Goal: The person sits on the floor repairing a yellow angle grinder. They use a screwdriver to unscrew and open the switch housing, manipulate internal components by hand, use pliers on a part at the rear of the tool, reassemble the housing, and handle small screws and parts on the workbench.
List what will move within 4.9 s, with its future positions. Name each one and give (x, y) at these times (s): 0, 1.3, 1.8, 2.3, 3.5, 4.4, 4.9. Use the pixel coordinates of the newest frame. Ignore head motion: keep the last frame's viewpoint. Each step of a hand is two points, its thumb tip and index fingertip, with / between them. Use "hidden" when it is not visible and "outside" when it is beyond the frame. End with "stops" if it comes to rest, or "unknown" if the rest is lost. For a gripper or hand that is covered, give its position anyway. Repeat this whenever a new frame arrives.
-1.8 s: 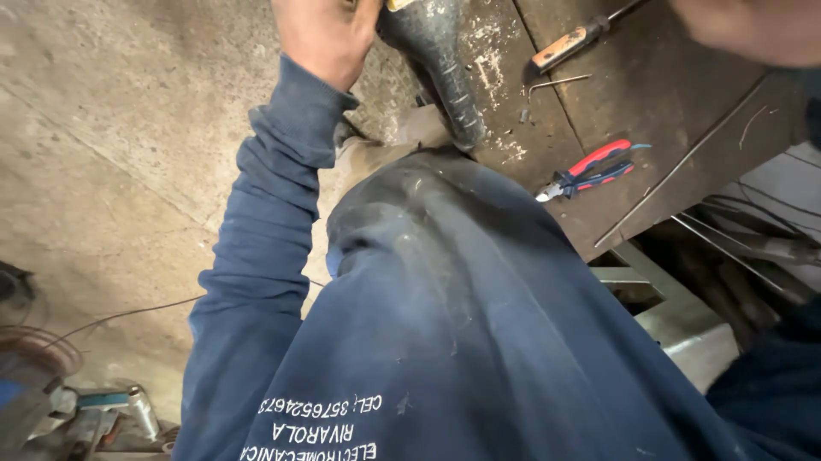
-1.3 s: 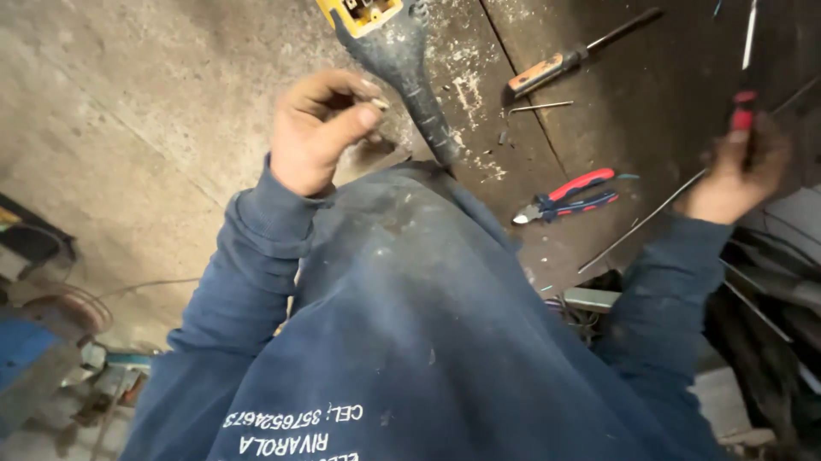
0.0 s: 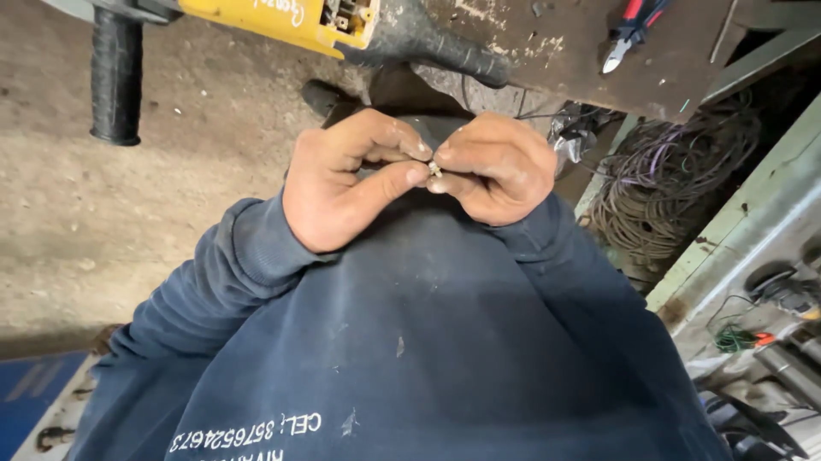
yellow angle grinder: (257, 18) (257, 18) (257, 18) outside outside outside outside
small metal part: (435, 168) outside hidden hidden hidden hidden hidden
left hand: (416, 170)/(413, 151) outside outside outside (297, 5)/outside (300, 2)/outside outside
right hand: (424, 184)/(447, 154) outside unknown

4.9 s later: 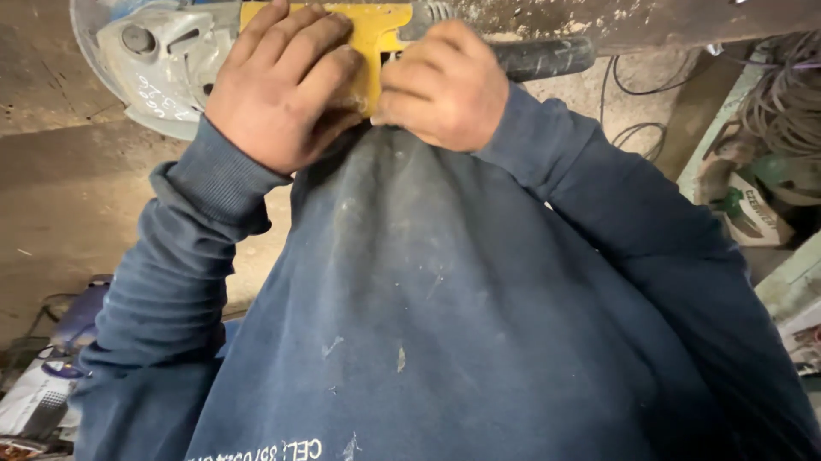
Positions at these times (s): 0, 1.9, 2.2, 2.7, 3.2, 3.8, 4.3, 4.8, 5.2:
yellow angle grinder: (289, 54) (279, 67) (279, 67) (254, 47) (254, 44) (238, 40) (263, 33) (287, 22) (280, 30)
red and black screwdriver: hidden hidden (566, 79) (463, 123) (456, 126) (458, 128) (460, 124) (481, 127) (487, 131)
left hand: (349, 115)/(345, 55) (327, 67)/(328, 13) (362, 30)/(390, 9) (374, 74)/(407, 77) (367, 78)/(408, 80) (405, 134)/(413, 97) (415, 119)/(434, 95) (428, 114)/(445, 95) (423, 116)/(432, 99)

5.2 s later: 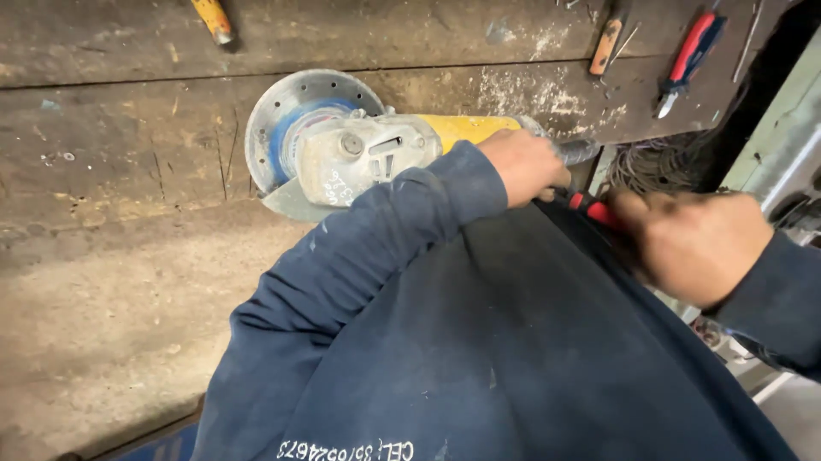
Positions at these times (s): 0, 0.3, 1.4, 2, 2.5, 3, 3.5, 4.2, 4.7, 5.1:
red and black screwdriver: (590, 207) (593, 204) (584, 201) (585, 199) (578, 205) (595, 194) (594, 202) (614, 195) (607, 200) (605, 200)
left hand: (545, 199)/(548, 187) (548, 194)/(555, 182) (543, 199)/(555, 185) (563, 204)/(566, 187) (559, 205)/(559, 189) (566, 198)/(560, 184) (559, 199)/(551, 181) (555, 198)/(554, 180) stops
right hand: (644, 240)/(630, 200) (592, 222)/(595, 204) (638, 229)/(604, 189) (661, 229)/(607, 193) (641, 240)/(605, 189) (619, 239)/(598, 190) (609, 238)/(596, 205) (621, 233)/(600, 186) (620, 241)/(609, 206) (640, 226)/(605, 176)

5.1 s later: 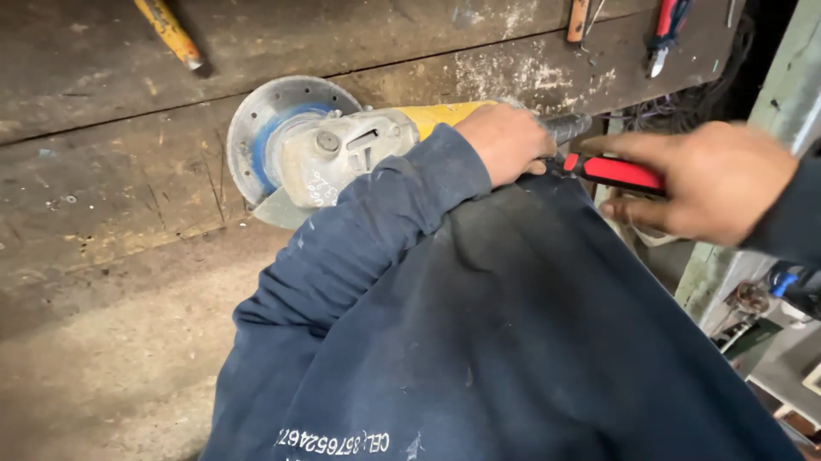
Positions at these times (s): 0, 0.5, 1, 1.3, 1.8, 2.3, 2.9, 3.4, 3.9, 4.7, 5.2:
yellow angle grinder: (421, 131) (421, 133) (423, 130) (425, 129) (427, 130) (422, 129) (423, 129) (422, 125) (419, 127) (429, 148) (441, 160)
red and black screwdriver: (597, 168) (573, 165) (577, 165) (598, 163) (608, 163) (568, 161) (595, 173) (574, 178) (587, 175) (598, 181) (608, 180)
left hand: (542, 174)/(542, 158) (539, 170)/(534, 156) (534, 175)/(527, 160) (537, 174)/(532, 159) (536, 174)/(533, 156) (556, 176)/(533, 157) (547, 178)/(526, 161) (556, 181)/(566, 160) (553, 178)/(549, 156) (545, 179)/(548, 156) (539, 175)/(539, 155)
right hand: (636, 188)/(592, 143) (641, 180)/(576, 147) (649, 184)/(593, 153) (612, 204)/(604, 143) (627, 193)/(605, 152) (624, 180)/(578, 137) (646, 193)/(606, 144) (630, 204)/(578, 162) (637, 204)/(601, 162) (622, 212)/(610, 168) (610, 207)/(620, 167)

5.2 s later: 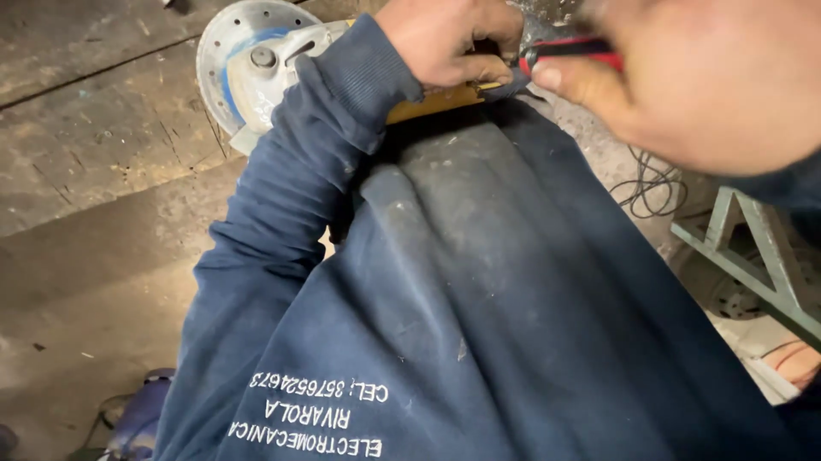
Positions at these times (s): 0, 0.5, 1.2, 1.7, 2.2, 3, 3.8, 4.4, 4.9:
yellow angle grinder: (359, 58) (372, 61) (355, 54) (356, 57) (357, 60) (417, 54) (417, 54) (374, 58) (384, 43)
red and black screwdriver: (552, 55) (552, 64) (542, 61) (538, 64) (534, 62) outside outside outside outside
left hand: (503, 76)/(505, 50) (502, 84)/(495, 55) (507, 83)/(511, 56) (504, 92)/(502, 60) (472, 78)/(481, 49) unknown
right hand: (551, 94)/(576, 35) (583, 128)/(589, 61) (594, 93)/(639, 44) (614, 97)/(574, 47) (628, 100)/(572, 47) outside outside outside outside

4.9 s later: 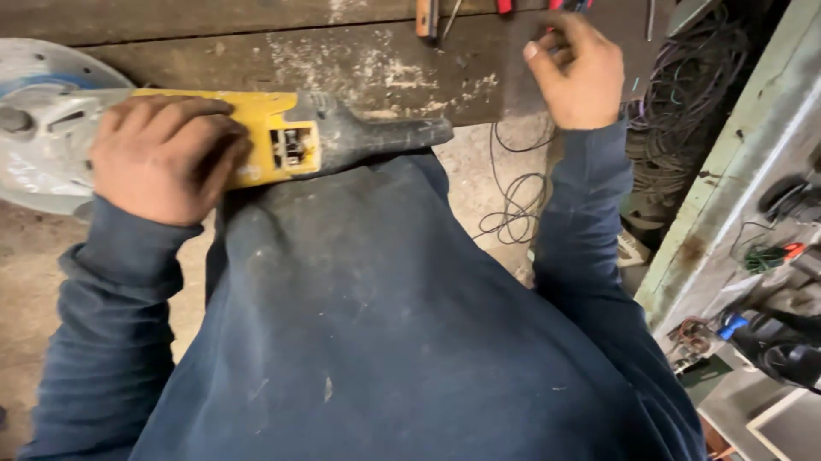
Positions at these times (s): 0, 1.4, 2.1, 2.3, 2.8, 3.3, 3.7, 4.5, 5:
yellow angle grinder: (192, 134) (173, 148) (169, 150) (168, 152) (181, 134) (180, 132) (184, 138) (178, 138) (178, 135)
red and blue cutting pliers: (570, 10) (309, 156) (282, 194) (249, 212) (281, 182) (287, 204) (284, 216) (303, 197) (297, 175)
left hand: (241, 144)/(228, 135) (221, 146)/(208, 132) (228, 154)/(217, 132) (241, 174)/(228, 123) (277, 190)/(269, 91) (275, 192)/(269, 93) (276, 192)/(273, 96) stops
right hand: (537, 53)/(548, 21) (351, 171)/(414, 102) (316, 208)/(378, 145) (295, 230)/(328, 162) (298, 189)/(330, 145) (317, 209)/(354, 168) (281, 219)/(299, 175) (322, 196)/(360, 146) (314, 175)/(339, 134)

